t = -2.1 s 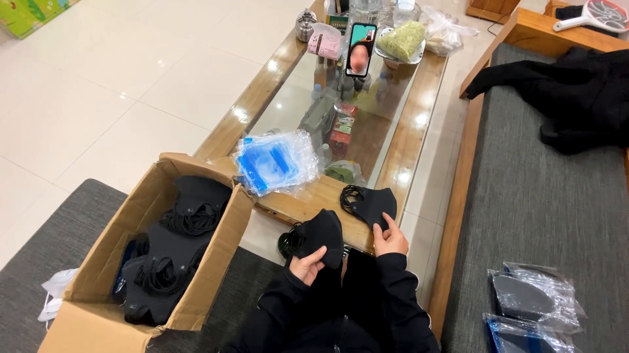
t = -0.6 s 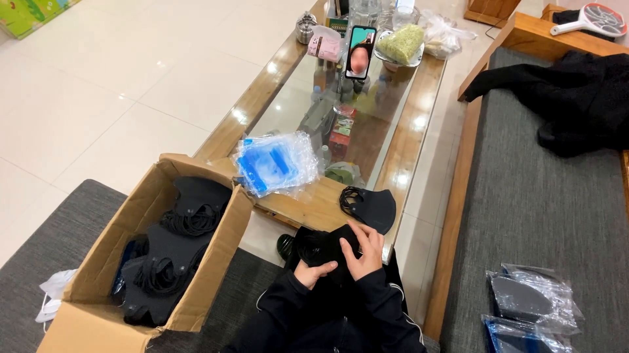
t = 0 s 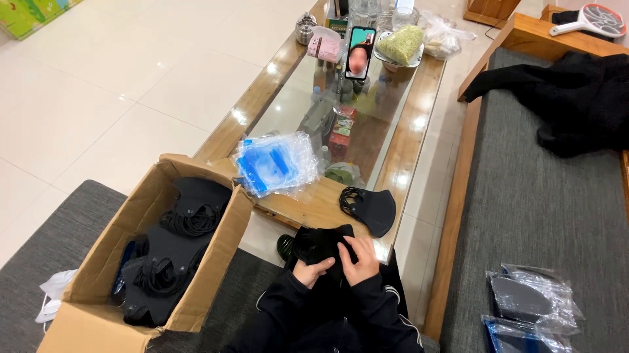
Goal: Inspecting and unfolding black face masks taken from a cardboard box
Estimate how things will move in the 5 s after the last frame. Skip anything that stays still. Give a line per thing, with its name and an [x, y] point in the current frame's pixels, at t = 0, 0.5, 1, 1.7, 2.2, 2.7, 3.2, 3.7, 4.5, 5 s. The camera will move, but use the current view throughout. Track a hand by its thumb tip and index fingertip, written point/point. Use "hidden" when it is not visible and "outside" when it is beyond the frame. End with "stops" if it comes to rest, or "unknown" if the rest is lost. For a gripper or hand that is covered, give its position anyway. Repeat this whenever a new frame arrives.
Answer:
black face mask: [322, 244] [315, 236] [338, 223] [375, 209] [376, 208] [375, 208] [375, 208] [375, 208] hidden hidden
black face mask: hidden hidden hidden [322, 240] [322, 240] [325, 240] [320, 244] [314, 236] [362, 201] [374, 207]
left hand: [333, 259]/[328, 245] [324, 248]/[321, 238] [326, 251]/[320, 237] [331, 249]/[313, 236] [331, 250]/[316, 237] [333, 251]/[317, 236] [343, 254]/[325, 241] [326, 251]/[323, 237] stops
right hand: [340, 244]/[343, 239] [331, 253]/[332, 246] [360, 236]/[361, 230] [382, 229]/[397, 221] [375, 227]/[383, 217] [350, 232]/[354, 221] [337, 237]/[338, 230] [336, 248]/[339, 242] [371, 222]/[374, 223] [381, 223]/[388, 223]

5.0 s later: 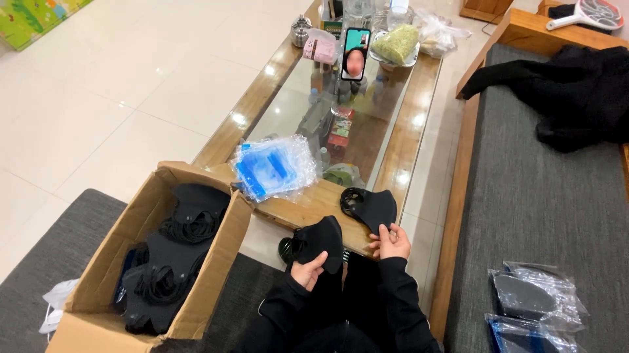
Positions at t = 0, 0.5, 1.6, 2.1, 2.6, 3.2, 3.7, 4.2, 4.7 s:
black face mask: [320, 242] [322, 242] [321, 246] [323, 250] [321, 253] [312, 245] [315, 242] [355, 216] [375, 214]
left hand: [324, 253]/[320, 241] [326, 253]/[323, 243] [326, 258]/[324, 241] [333, 263]/[330, 249] [335, 265]/[333, 248] [324, 254]/[324, 246] [327, 259]/[323, 245] [330, 257]/[318, 246] [330, 260]/[316, 247]
right hand: [382, 225]/[389, 225] [360, 221]/[364, 202] [337, 253]/[347, 228] [346, 245]/[352, 224] [344, 244]/[341, 236] [331, 259]/[332, 251] [339, 255]/[341, 250] [366, 234]/[370, 228] [383, 228]/[388, 227]

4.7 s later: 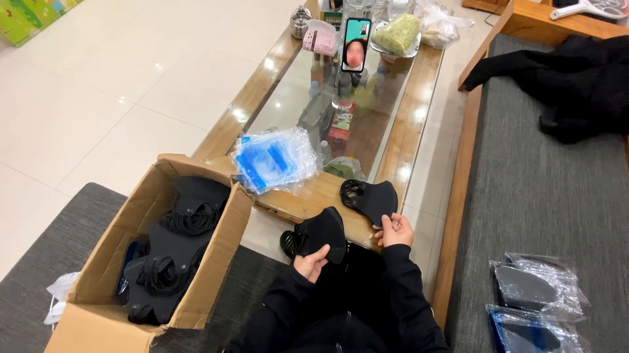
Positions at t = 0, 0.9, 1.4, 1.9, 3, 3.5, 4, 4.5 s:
black face mask: [322, 233] [322, 233] [323, 233] [326, 240] [316, 232] [314, 239] [344, 209] [376, 200]
left hand: [330, 248]/[317, 236] [326, 246]/[326, 233] [328, 244]/[328, 232] [337, 254]/[333, 242] [327, 245]/[327, 235] [327, 246]/[325, 234] [330, 245]/[324, 245] [331, 243]/[324, 240]
right hand: [384, 216]/[388, 216] [379, 220]/[385, 212] [338, 241]/[347, 219] [346, 234]/[348, 218] [336, 245]/[339, 240] [342, 243]/[337, 237] [360, 225]/[366, 220] [382, 216]/[392, 214]

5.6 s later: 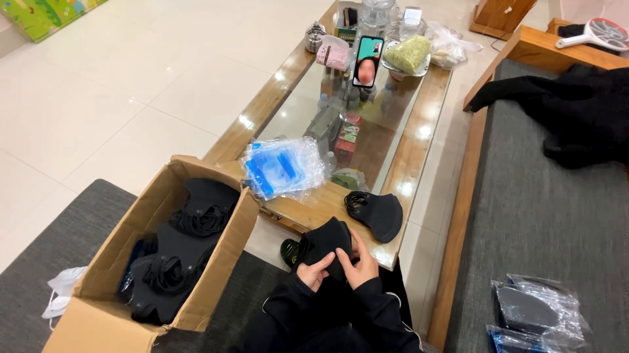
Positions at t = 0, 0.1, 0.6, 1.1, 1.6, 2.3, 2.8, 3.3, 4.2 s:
black face mask: [325, 242] [326, 243] [328, 245] [329, 253] [317, 242] [320, 248] [377, 211] [379, 214] [379, 216]
left hand: [333, 253]/[334, 246] [333, 256]/[334, 247] [335, 260]/[334, 248] [340, 265]/[339, 251] [327, 252]/[329, 246] [330, 256]/[331, 256] stops
right hand: [338, 250]/[351, 229] [343, 251]/[352, 229] [344, 252]/[355, 230] [349, 245]/[352, 239] [336, 257]/[337, 251] [346, 251]/[342, 247] [384, 228]/[388, 228] [382, 231]/[393, 221] [347, 245]/[356, 228]

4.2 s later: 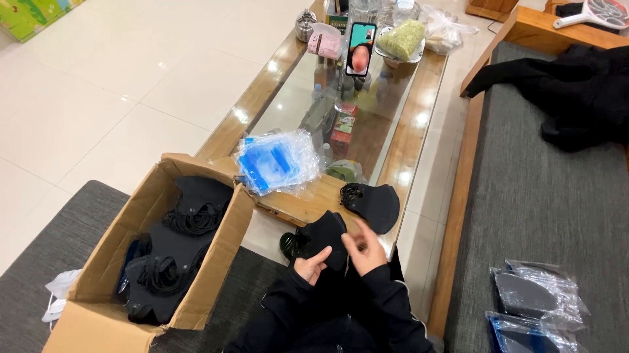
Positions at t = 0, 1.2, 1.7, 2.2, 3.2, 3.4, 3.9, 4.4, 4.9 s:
black face mask: [323, 237] [322, 241] [315, 237] [314, 243] [376, 205] stops
left hand: [330, 248]/[332, 247] [332, 252]/[331, 241] [329, 249]/[328, 244] [328, 250]/[331, 246] [331, 252]/[327, 247] [330, 256]/[326, 251] [332, 254]/[328, 250] [330, 250]/[332, 251] [351, 257]/[333, 245]
right hand: [345, 237]/[353, 219] [341, 243]/[343, 237] [337, 249]/[339, 242] [340, 250]/[335, 242] [385, 217]/[389, 218] [385, 219]/[392, 217] [386, 219]/[391, 211] [385, 221]/[390, 208] [346, 237]/[348, 226]

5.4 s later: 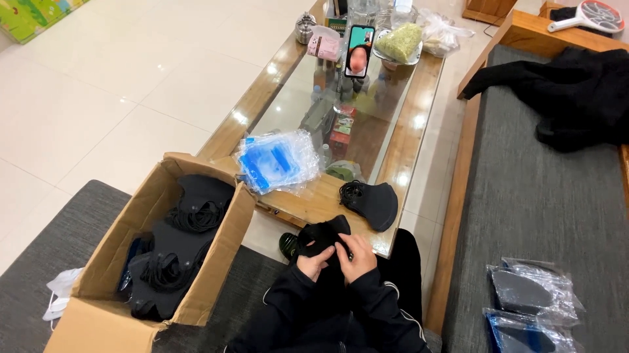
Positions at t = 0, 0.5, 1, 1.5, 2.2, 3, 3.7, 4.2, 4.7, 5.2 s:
black face mask: [320, 237] [319, 237] [316, 236] [319, 234] [378, 199] [377, 202] stops
black face mask: hidden hidden hidden hidden [328, 239] [332, 242] [331, 235] [331, 236] [329, 242] [315, 235]
left hand: [340, 245]/[326, 235] [333, 248]/[330, 237] [330, 247]/[328, 235] [336, 246]/[323, 236] [335, 249]/[325, 243] [341, 251]/[330, 239] [341, 242]/[331, 232] [342, 246]/[331, 238] [347, 253]/[335, 247] [331, 241]/[324, 235]
right hand: [336, 243]/[338, 234] [341, 243]/[342, 238] [337, 244]/[339, 239] [342, 244]/[344, 238] [386, 209]/[393, 209] [390, 210]/[398, 204] [380, 215]/[391, 205] [344, 238]/[354, 215] [346, 234]/[347, 219] [338, 242]/[339, 236]

